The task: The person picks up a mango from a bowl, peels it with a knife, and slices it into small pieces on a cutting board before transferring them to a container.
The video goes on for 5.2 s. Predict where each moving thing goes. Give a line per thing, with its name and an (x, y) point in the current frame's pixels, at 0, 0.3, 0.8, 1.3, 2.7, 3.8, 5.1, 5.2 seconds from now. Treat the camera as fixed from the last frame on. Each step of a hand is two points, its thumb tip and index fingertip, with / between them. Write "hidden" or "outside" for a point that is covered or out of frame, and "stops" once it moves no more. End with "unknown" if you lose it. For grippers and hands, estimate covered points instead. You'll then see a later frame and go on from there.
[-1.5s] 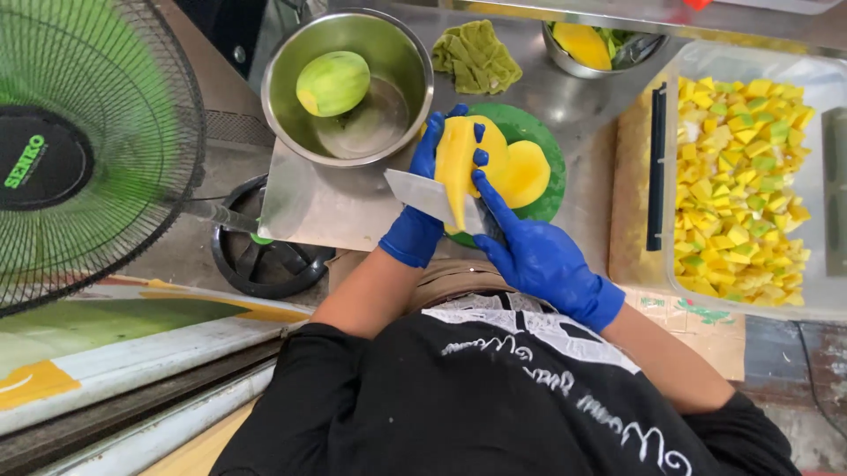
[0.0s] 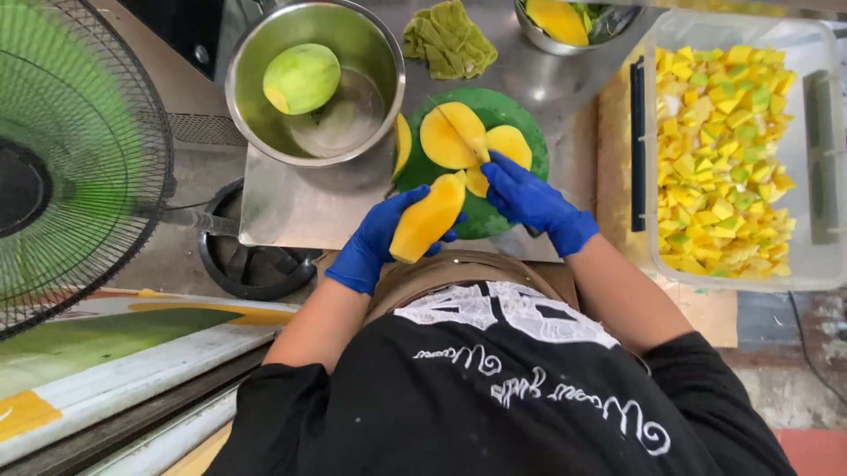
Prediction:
kitchen knife with black handle: (484, 164) (467, 169) (484, 160) (464, 219) (445, 171) (446, 149) (605, 216) (568, 208)
peeled mango core: (427, 218) (416, 178) (393, 152) (413, 131) (443, 152) (456, 186) (574, 21) (574, 21)
tapered mango strip: hidden hidden hidden hidden hidden hidden (634, 211) (593, 195)
left hand: (419, 182)/(453, 192) (403, 159)/(427, 156) (353, 121)/(422, 122) (395, 98)/(409, 67) (415, 115)/(442, 85) (459, 223)/(437, 174) (524, 58)/(530, 60) (480, 118)/(478, 103)
right hand: (485, 174)/(473, 167) (479, 157)/(478, 186) (496, 177)/(489, 174) (485, 254)/(485, 187) (468, 206)/(485, 130) (471, 187)/(479, 126) (629, 223)/(591, 242) (595, 214)/(567, 242)

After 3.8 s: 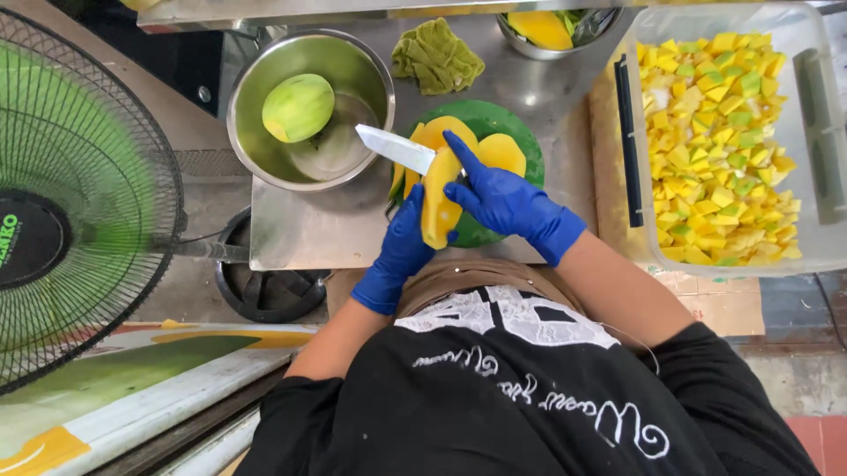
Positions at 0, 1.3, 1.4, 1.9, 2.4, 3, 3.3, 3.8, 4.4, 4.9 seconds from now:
kitchen knife with black handle: (426, 161) (589, 211) (552, 207) (469, 214) (378, 152) (478, 183) (417, 187) (454, 177) (482, 164) (508, 161)
peeled mango core: (439, 196) (539, 25) stops
tapered mango strip: hidden (626, 199) (582, 187) (490, 177) (371, 129) (338, 148) stops
curved mango strip: hidden hidden hidden hidden (356, 189) (405, 262) (390, 224) (394, 207) (297, 149) (319, 139)
narrow mango strip: (404, 169) (404, 169) (404, 169) (382, 154) (318, 145) (394, 215) (394, 215) (412, 212) (324, 115) (332, 111)
thick mango strip: (424, 204) (424, 204) (424, 204) (424, 204) (424, 204) (424, 204) (405, 211) (434, 216) (449, 190) (453, 193)
left hand: (449, 231)/(423, 185) (496, 64)/(503, 64) (458, 126)/(456, 111) (397, 180)/(374, 139) (342, 151)/(306, 114) (405, 270)/(392, 255) (389, 241)/(376, 236) (394, 229)/(388, 219) (390, 169)/(355, 126) (447, 176)/(449, 171)
right hand: (454, 196)/(456, 136) (613, 215)/(578, 238) (578, 210)/(554, 240) (486, 209)/(484, 241) (391, 134)/(401, 171) (492, 174)/(453, 191) (425, 231)/(429, 163) (453, 232)/(462, 170) (458, 217)/(489, 132) (487, 197)/(542, 145)

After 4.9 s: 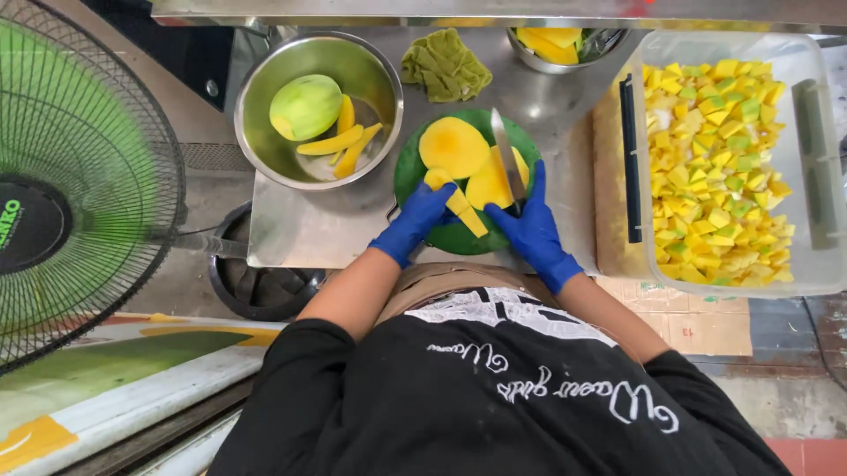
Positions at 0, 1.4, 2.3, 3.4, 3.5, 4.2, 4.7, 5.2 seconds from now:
kitchen knife with black handle: (512, 172) (489, 212) (467, 214) (461, 203) (463, 199) (456, 196) (452, 203) (489, 213)
oval mango half: (495, 180) (498, 139) stops
left hand: (450, 184)/(452, 180) (426, 207)/(418, 197) (432, 204)/(442, 171) (445, 217)/(434, 196) (444, 215)/(433, 194) (440, 212)/(432, 209) (439, 216)/(431, 212) (444, 210)/(432, 194)
right hand: (491, 207)/(545, 158) (503, 237)/(507, 227) (476, 234)/(481, 228) (494, 243)/(463, 202) (489, 235)/(466, 195) (487, 237)/(463, 196) (482, 238)/(461, 198) (509, 243)/(500, 202)

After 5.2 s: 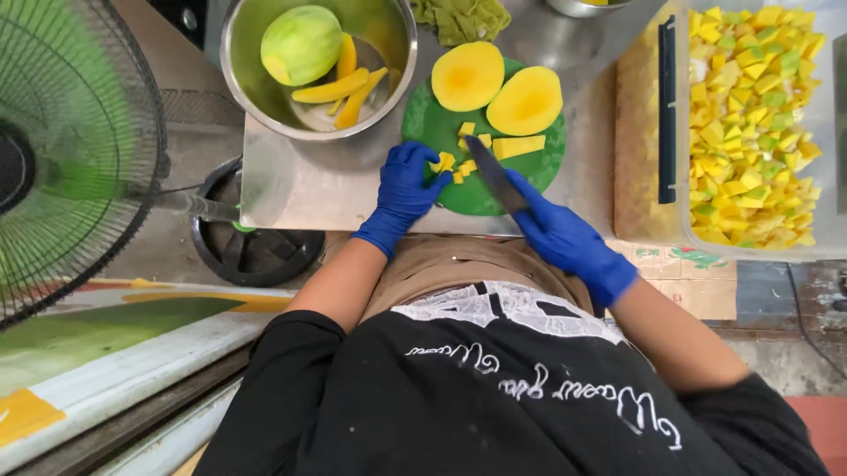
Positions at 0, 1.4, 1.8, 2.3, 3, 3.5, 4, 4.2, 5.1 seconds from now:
kitchen knife with black handle: (499, 184) (786, 230) (836, 223) (636, 187) (536, 188) (490, 174) (486, 180) (486, 177) (495, 167)
thick mango strip: (450, 165) (804, 158) hidden hidden hidden hidden hidden hidden hidden
short rectangular mango piece: (519, 145) (519, 145) (518, 145) (516, 144) (474, 175) (469, 168) (471, 171) (469, 169) (470, 154)
left hand: (447, 177)/(435, 159) (820, 163)/(834, 140) (648, 68)/(638, 69) (505, 157)/(502, 132) (464, 187)/(478, 144) (456, 178)/(478, 135) (458, 179)/(482, 151) (456, 178)/(472, 157) (480, 166)/(461, 152)
right hand: (519, 218)/(511, 172) (754, 237)/(822, 207) (795, 249)/outside (625, 225)/(654, 165) (555, 220)/(548, 175) (525, 214)/(498, 173) (525, 220)/(491, 177) (518, 213)/(492, 176) (523, 209)/(500, 166)

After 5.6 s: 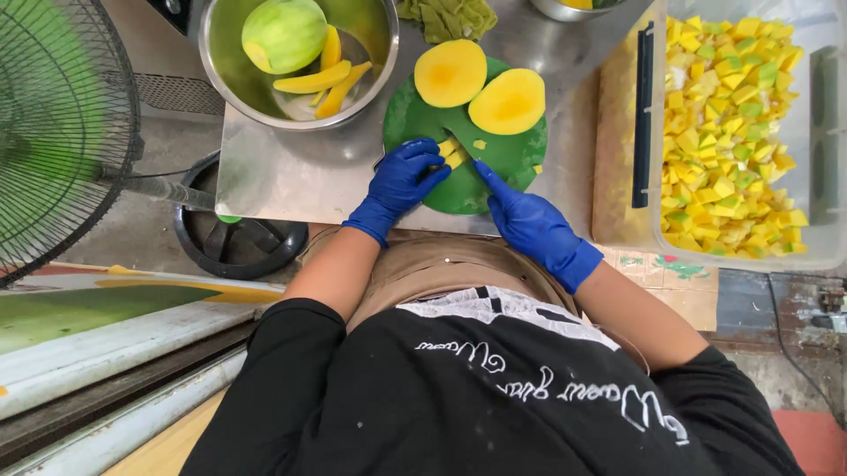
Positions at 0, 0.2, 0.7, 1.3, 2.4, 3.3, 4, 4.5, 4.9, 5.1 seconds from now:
kitchen knife with black handle: (474, 160) (472, 163) (476, 157) (475, 163) (462, 156) (537, 166) (549, 202) (515, 198) (492, 179) (482, 179)
short rectangular mango piece: (451, 153) (450, 159) (449, 157) (455, 156) (449, 158) (463, 158) (454, 144) (465, 155) (477, 155) (470, 149)
left hand: (447, 171)/(440, 159) (443, 166)/(438, 160) (443, 187)/(437, 164) (447, 178)/(442, 157) (448, 177)/(436, 159) (471, 173)/(456, 149) (491, 225)/(497, 159) (484, 184)/(470, 123) (491, 170)/(479, 129) (478, 152)/(477, 134)
right hand: (493, 203)/(480, 160) (494, 208)/(478, 165) (492, 200)/(479, 158) (494, 202)/(479, 160) (474, 193)/(465, 151) (545, 213)/(538, 172) (568, 243)/(556, 209) (525, 225)/(526, 190) (495, 206)/(499, 170) (479, 199)/(482, 163)

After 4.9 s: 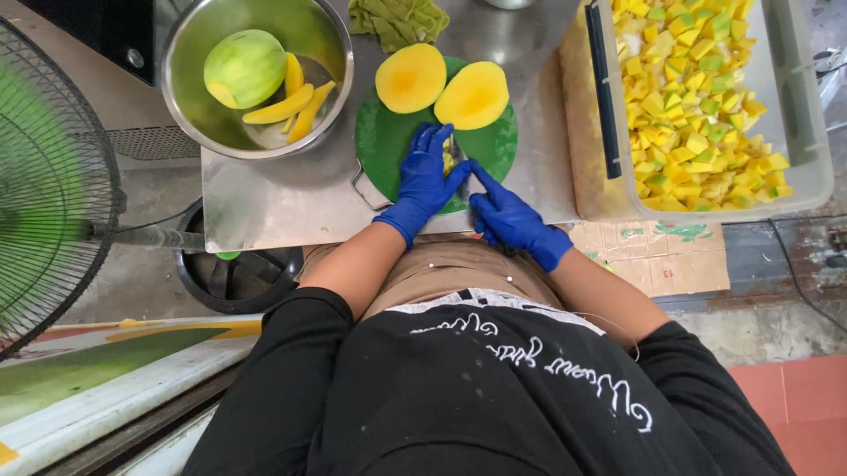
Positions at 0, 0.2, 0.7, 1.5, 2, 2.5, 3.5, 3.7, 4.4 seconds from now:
kitchen knife with black handle: (468, 173) (459, 175) (593, 145) (499, 180) (463, 211) (497, 180) (623, 122) (631, 122) (479, 179)
curved mango strip: (279, 108) (279, 108) (279, 108) (279, 108) (279, 108) (279, 108) (309, 95) (331, 106) (450, 165)
short rectangular mango piece: (450, 152) (443, 147) (588, 74) hidden hidden hidden hidden hidden hidden
left hand: (467, 165)/(449, 126) (451, 149)/(447, 131) (598, 76)/(604, 61) (395, 171)/(391, 157) (424, 172)/(414, 166) (322, 71)/(306, 65) (300, 108)/(295, 103) (303, 100)/(297, 97) (444, 178)/(433, 163)
right hand: (475, 199)/(475, 164) (458, 195)/(456, 159) (579, 158)/(596, 114) (532, 211)/(525, 174) (476, 217)/(466, 194) (510, 198)/(506, 168) (622, 150)/(614, 128) (648, 153)/(645, 145) (501, 218)/(489, 174)

